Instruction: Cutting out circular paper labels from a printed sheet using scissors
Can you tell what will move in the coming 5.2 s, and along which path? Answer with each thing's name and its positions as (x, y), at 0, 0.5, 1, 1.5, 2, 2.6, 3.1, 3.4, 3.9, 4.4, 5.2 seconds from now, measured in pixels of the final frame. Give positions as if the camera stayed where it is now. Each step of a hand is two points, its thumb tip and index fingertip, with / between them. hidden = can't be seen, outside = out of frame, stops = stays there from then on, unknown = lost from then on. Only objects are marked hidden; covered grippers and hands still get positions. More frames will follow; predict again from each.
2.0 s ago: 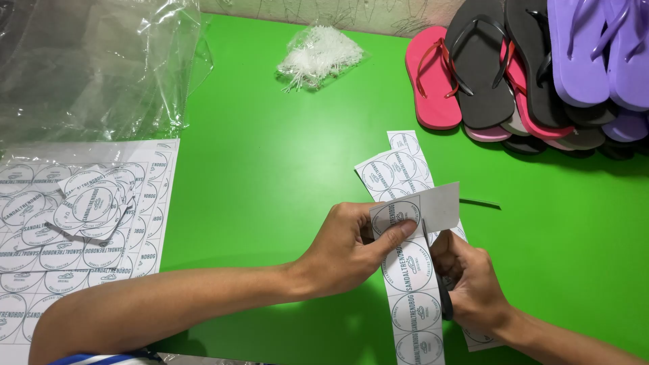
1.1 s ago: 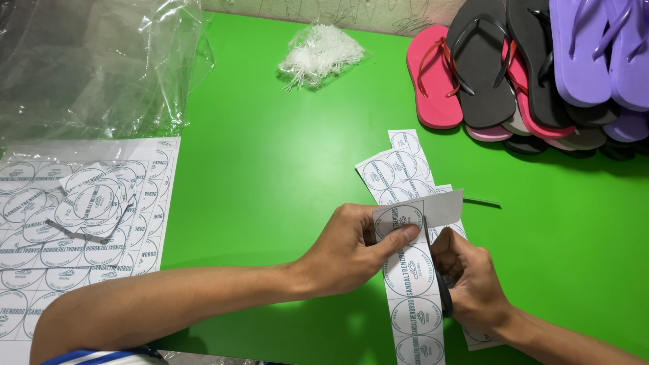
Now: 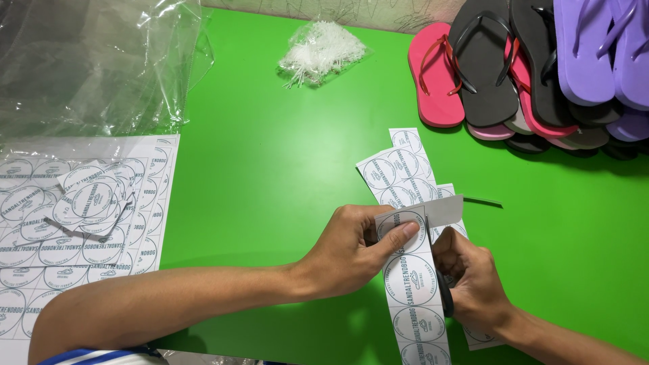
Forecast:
black-handled scissors: (437, 266) (438, 267) (439, 266) (439, 266) (439, 265) (439, 263) (456, 242) (476, 217) (430, 229) (485, 204) (453, 258)
paper strip of four round labels: (414, 291) (415, 295) (413, 295) (413, 297) (415, 299) (415, 301) (408, 262) (388, 210) (339, 185) (348, 208) (347, 265)
blank white paper offcut strip: hidden hidden hidden hidden hidden hidden (416, 184) (416, 184) (416, 184) (430, 187) (484, 167)
left hand: (416, 227)/(389, 252) (418, 232)/(385, 257) (417, 232)/(383, 258) (419, 238)/(387, 263) (421, 240)/(387, 265) (421, 243)/(383, 266) (408, 202)/(404, 217) (391, 161)/(396, 162) (359, 124)/(356, 105) (370, 165)/(362, 146) (411, 223)/(402, 238)
right hand: (408, 287)/(425, 264) (409, 289)/(425, 262) (408, 287)/(425, 262) (407, 287)/(427, 263) (407, 288)/(422, 259) (407, 287)/(424, 261) (431, 253)/(450, 236) (445, 228)/(469, 206) (411, 251)/(439, 212) (470, 228)/(493, 185) (434, 282)/(445, 252)

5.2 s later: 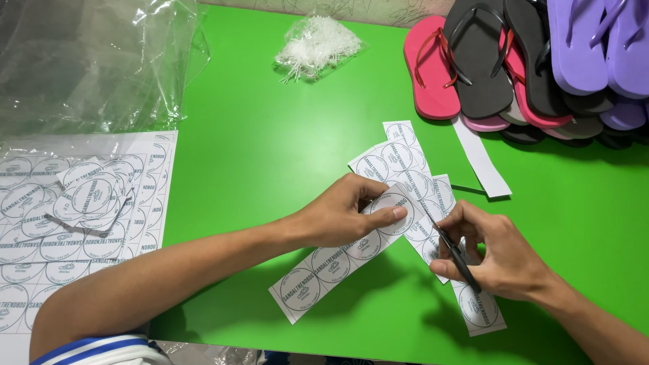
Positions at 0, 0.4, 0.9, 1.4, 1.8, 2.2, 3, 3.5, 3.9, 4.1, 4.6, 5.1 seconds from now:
black-handled scissors: (449, 246) (451, 247) (442, 255) (441, 257) (441, 259) (441, 260) (437, 258) stops
paper strip of four round labels: (345, 253) (344, 242) (345, 261) (344, 263) (344, 265) (344, 265) (341, 264) (341, 264) (341, 265) (341, 264) (341, 268) (342, 270)
left hand: (407, 211)/(399, 227) (407, 204)/(403, 217) (413, 225)/(394, 236) (412, 224)/(392, 238) (412, 227)/(394, 242) (412, 228)/(393, 243) (409, 227)/(399, 242) (410, 227)/(405, 241) (410, 226)/(406, 239) (410, 227)/(405, 241) (413, 233)/(399, 249) (412, 235)/(401, 249)
right hand: (431, 270)/(442, 241) (433, 270)/(446, 244) (428, 286)/(439, 253) (427, 290)/(437, 255) (429, 290)/(436, 257) (431, 292)/(437, 258) (429, 293)/(437, 261) stops

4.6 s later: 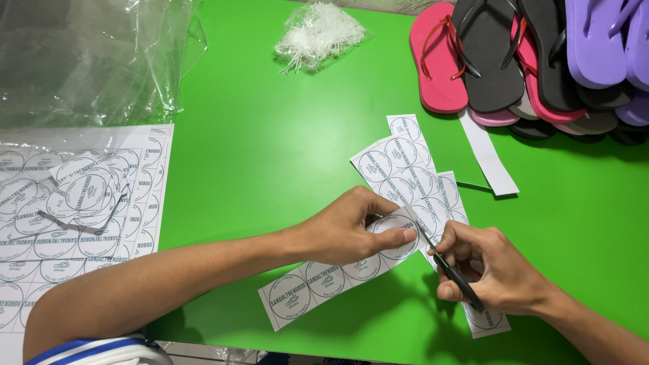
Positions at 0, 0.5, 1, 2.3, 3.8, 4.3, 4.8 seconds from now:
black-handled scissors: (441, 259) (439, 260) (438, 257) (438, 261) (441, 255) (442, 256) (478, 219)
paper strip of four round labels: (342, 271) (342, 273) (341, 269) (344, 276) (347, 280) (398, 216) (400, 201)
left hand: (418, 236)/(402, 252) (417, 238)/(404, 252) (414, 222)/(409, 243) (415, 232)/(397, 253) (415, 231)/(409, 252) (372, 151)/(366, 146) (373, 136)/(360, 99)
right hand: (434, 297)/(443, 263) (431, 297)/(443, 265) (430, 294)/(442, 263) (427, 294)/(441, 264) (429, 285)/(440, 259) (419, 276)/(438, 248) (449, 239)/(463, 209)

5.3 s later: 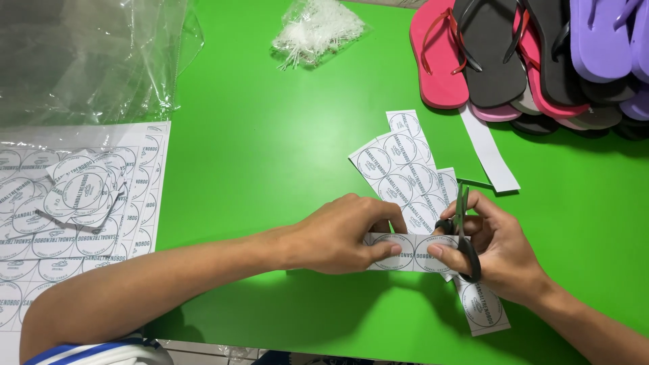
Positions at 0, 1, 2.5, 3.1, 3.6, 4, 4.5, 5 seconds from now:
black-handled scissors: (460, 232) (452, 245) (436, 262) (434, 261) stops
paper strip of four round labels: (373, 252) (352, 217) (334, 250) stops
left hand: (398, 250)/(400, 238) (400, 188)/(387, 199) (411, 225)/(404, 229) (411, 229)/(405, 233) (411, 228)/(404, 231) (411, 228)/(398, 233) stops
right hand: (433, 253)/(449, 221) (431, 261)/(447, 241) (421, 286)/(431, 260) (421, 286)/(432, 259) (419, 285)/(430, 260) (419, 287)/(432, 263) stops

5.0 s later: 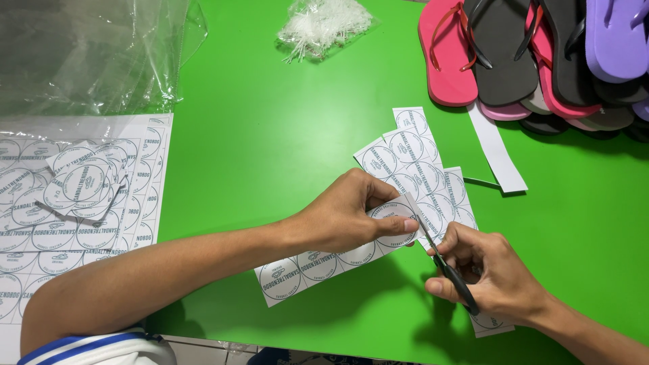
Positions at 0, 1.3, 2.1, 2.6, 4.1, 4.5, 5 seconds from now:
paper strip of four round labels: (338, 250) (339, 255) (340, 260) (343, 259) (345, 267) stops
left hand: (419, 227)/(406, 234) (416, 221)/(407, 235) (418, 229)/(412, 239) (417, 222)/(409, 237) (418, 227)/(410, 244) stops

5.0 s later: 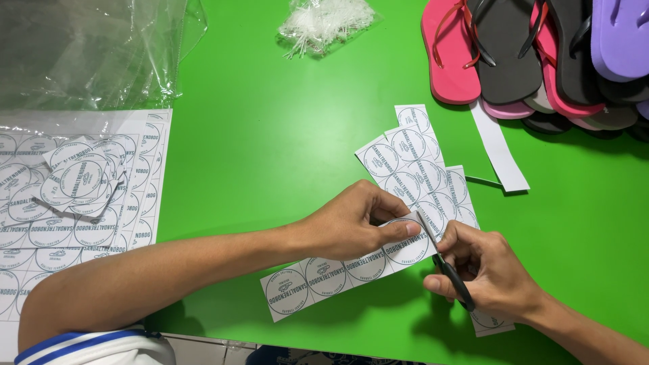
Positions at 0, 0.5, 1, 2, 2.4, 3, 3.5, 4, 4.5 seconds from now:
black-handled scissors: (441, 260) (439, 256) (477, 224) (447, 267) (447, 267) (446, 264) stops
paper strip of four round labels: (346, 268) (345, 267) (367, 247) (389, 231) stops
left hand: (422, 229)/(414, 244) (422, 231)/(413, 246) (416, 245)/(412, 242) (424, 231)/(414, 241) stops
right hand: (423, 284)/(447, 265) (423, 282)/(448, 265) (445, 236)/(469, 217) (431, 293)/(438, 263) (432, 292)/(440, 263) (430, 292)/(441, 266) (430, 290)/(446, 268) stops

